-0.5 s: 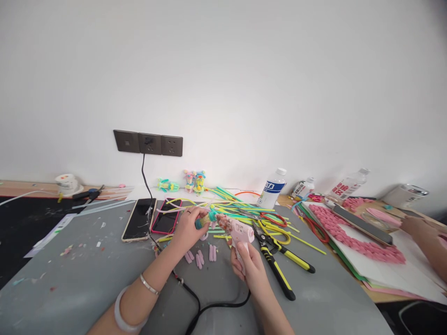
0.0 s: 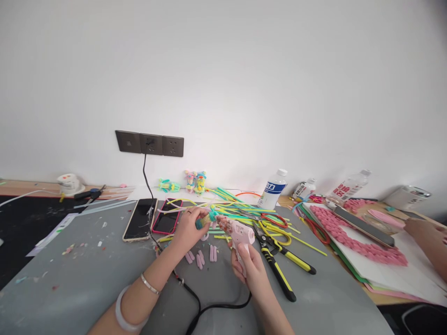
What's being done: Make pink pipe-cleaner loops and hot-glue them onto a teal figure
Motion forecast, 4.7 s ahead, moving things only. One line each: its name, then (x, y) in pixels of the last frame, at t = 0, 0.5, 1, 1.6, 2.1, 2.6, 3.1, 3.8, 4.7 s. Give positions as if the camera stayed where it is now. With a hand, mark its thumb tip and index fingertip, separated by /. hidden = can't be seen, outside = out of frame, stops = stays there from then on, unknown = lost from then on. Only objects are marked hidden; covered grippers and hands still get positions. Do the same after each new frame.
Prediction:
pink hot glue gun: (239, 234) (237, 234) (243, 219) (236, 220) (59, 276) (80, 273) (84, 271) stops
teal and yellow pipe-cleaner figure: (207, 220) (207, 219) (207, 219) (206, 218) (207, 218) (205, 215) (203, 213) (202, 210) (199, 207)
left hand: (205, 222)/(206, 218) (205, 222)/(206, 218) (204, 222)/(207, 217) (207, 221)/(207, 214) (205, 222)/(207, 217) (203, 219)/(204, 214) (203, 217)/(203, 213) (201, 215)/(202, 210) (198, 212)/(198, 208)
right hand: (238, 242)/(227, 248) (236, 243)/(229, 251) (248, 227)/(234, 223) (236, 232)/(230, 218) (69, 302)/(90, 241) (86, 310)/(107, 270) (224, 229)/(222, 227) (210, 223)/(208, 217) (219, 208)/(221, 211)

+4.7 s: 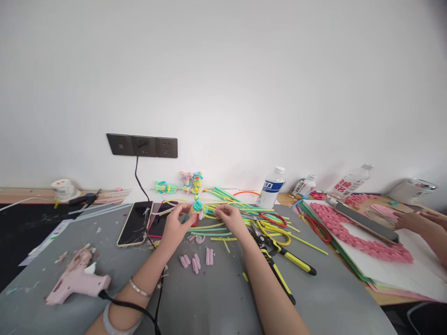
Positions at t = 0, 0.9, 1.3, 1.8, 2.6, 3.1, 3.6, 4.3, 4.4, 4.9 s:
teal and yellow pipe-cleaner figure: (195, 209) (200, 216) (201, 220) (201, 221) (201, 220) (202, 221) (202, 218) (200, 214) (197, 210) (190, 212)
tiny pink pipe-cleaner loop: hidden (226, 202) (213, 216) (210, 217) (208, 216) (209, 217) (208, 214) (204, 211) (199, 206) (190, 201)
left hand: (194, 214)/(193, 210) (198, 219)/(198, 217) (200, 223)/(201, 220) (200, 223)/(202, 221) (201, 222)/(201, 221) (201, 222)/(202, 221) (201, 220)/(202, 217) (199, 218)/(197, 216) (195, 215)/(193, 215) (193, 209)/(185, 213)
right hand: (215, 209)/(217, 212) (228, 200)/(228, 204) (213, 212)/(218, 219) (209, 214)/(214, 220) (213, 209)/(219, 212) (219, 203)/(219, 207) (211, 212)/(208, 208) (205, 217)/(205, 216) (203, 219)/(200, 219) (222, 202)/(222, 196)

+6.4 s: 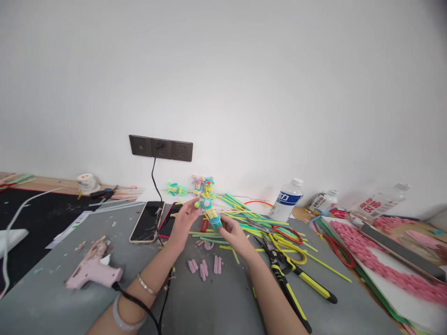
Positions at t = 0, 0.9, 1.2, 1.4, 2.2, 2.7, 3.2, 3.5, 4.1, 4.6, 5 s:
teal and yellow pipe-cleaner figure: (211, 213) (208, 217) (208, 217) (208, 217) (207, 217) (208, 215) (226, 203) (220, 207) (222, 204) (216, 208) (205, 200)
left hand: (200, 207)/(199, 200) (201, 210)/(196, 202) (201, 209)/(196, 202) (201, 209)/(197, 203) (199, 210)/(195, 201) (196, 207)/(195, 199) (210, 218)/(209, 212) (211, 218)/(211, 211) (183, 199)/(179, 215) (214, 225)/(213, 215) (205, 215)/(203, 208)
right hand: (215, 227)/(211, 224) (216, 229)/(209, 223) (215, 229)/(209, 222) (216, 229)/(210, 223) (215, 230)/(209, 223) (214, 227)/(210, 223) (223, 216)/(220, 208) (217, 220)/(215, 212) (219, 217)/(218, 213) (214, 220)/(217, 217) (222, 214)/(219, 211)

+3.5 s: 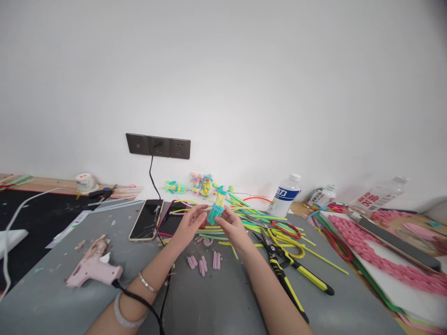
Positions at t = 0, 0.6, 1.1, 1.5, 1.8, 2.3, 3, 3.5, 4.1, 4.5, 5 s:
teal and yellow pipe-cleaner figure: (219, 204) (221, 201) (214, 205) (204, 197) (190, 191) (189, 191) (188, 201) (192, 200) (199, 203) (209, 209) (211, 218)
folded pink pipe-cleaner piece: (217, 261) (217, 261) (217, 261) (217, 261) (217, 261) (217, 261) (217, 261) (217, 261) (211, 252) stops
left hand: (209, 215)/(210, 208) (182, 197)/(177, 212) (213, 222)/(211, 212) (204, 212)/(201, 205) (193, 204)/(191, 200) (194, 205)/(192, 201) (200, 212)/(201, 209) (198, 213)/(202, 214) (202, 218)/(204, 219) (207, 223)/(209, 215) (204, 222)/(204, 218)
right hand: (215, 216)/(213, 209) (218, 214)/(217, 209) (213, 217)/(215, 213) (220, 210)/(218, 208) (228, 206)/(224, 206) (228, 206)/(224, 207) (215, 214)/(211, 215) (219, 265)/(213, 258) (213, 255)/(215, 252) (217, 231)/(220, 234) (218, 234)/(225, 239)

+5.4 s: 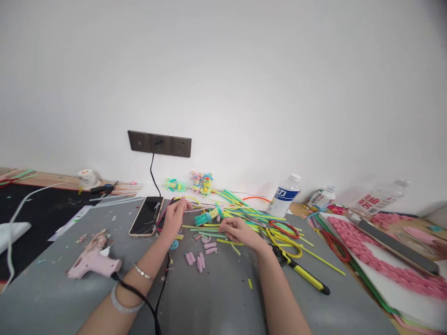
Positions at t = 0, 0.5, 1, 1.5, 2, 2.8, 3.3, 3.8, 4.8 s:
pink hot glue gun: (93, 260) (93, 260) (93, 260) (93, 260) (93, 260) (84, 259) (86, 252) (215, 195) (236, 210)
folded pink pipe-cleaner piece: (190, 258) (190, 258) (190, 258) (194, 243) (208, 215) (202, 209) (203, 212) stops
left hand: (187, 197)/(184, 214) (180, 199)/(182, 201) (182, 200)/(183, 205) (194, 204)/(194, 204) (210, 218)/(206, 220) (201, 211)/(202, 210) (205, 213)/(202, 213) (204, 204)/(207, 203) (207, 210)/(205, 213)
right hand: (218, 225)/(222, 234) (212, 221)/(212, 231) (188, 267)/(185, 260) (197, 243)/(189, 241) (208, 217)/(210, 217) (79, 293)/(92, 253) (98, 267)/(102, 244) (203, 208)/(201, 216) (233, 214)/(222, 216)

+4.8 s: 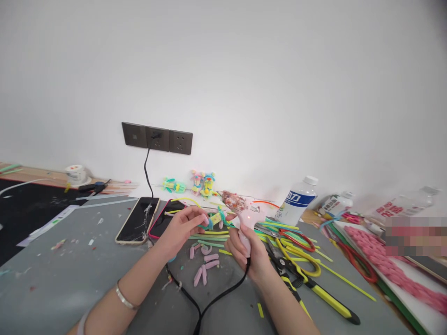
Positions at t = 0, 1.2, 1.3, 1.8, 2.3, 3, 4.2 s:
pink hot glue gun: (244, 216) (231, 216) (232, 215) (234, 214) (236, 215) (249, 212) (230, 221)
folded pink pipe-cleaner piece: (206, 220) (215, 231) (216, 230) (216, 229) (217, 230) (207, 214) (199, 209)
left hand: (208, 215)/(206, 218) (217, 230)/(215, 231) (217, 231)/(215, 231) (216, 230)/(213, 232) (215, 231)/(213, 234) (203, 216)/(203, 219) (196, 208)/(196, 211)
right hand: (240, 221)/(227, 222) (216, 230)/(220, 232) (217, 230)/(221, 232) (218, 229)/(222, 230) (218, 229)/(223, 232) (243, 215)/(234, 217) (228, 226)/(218, 236)

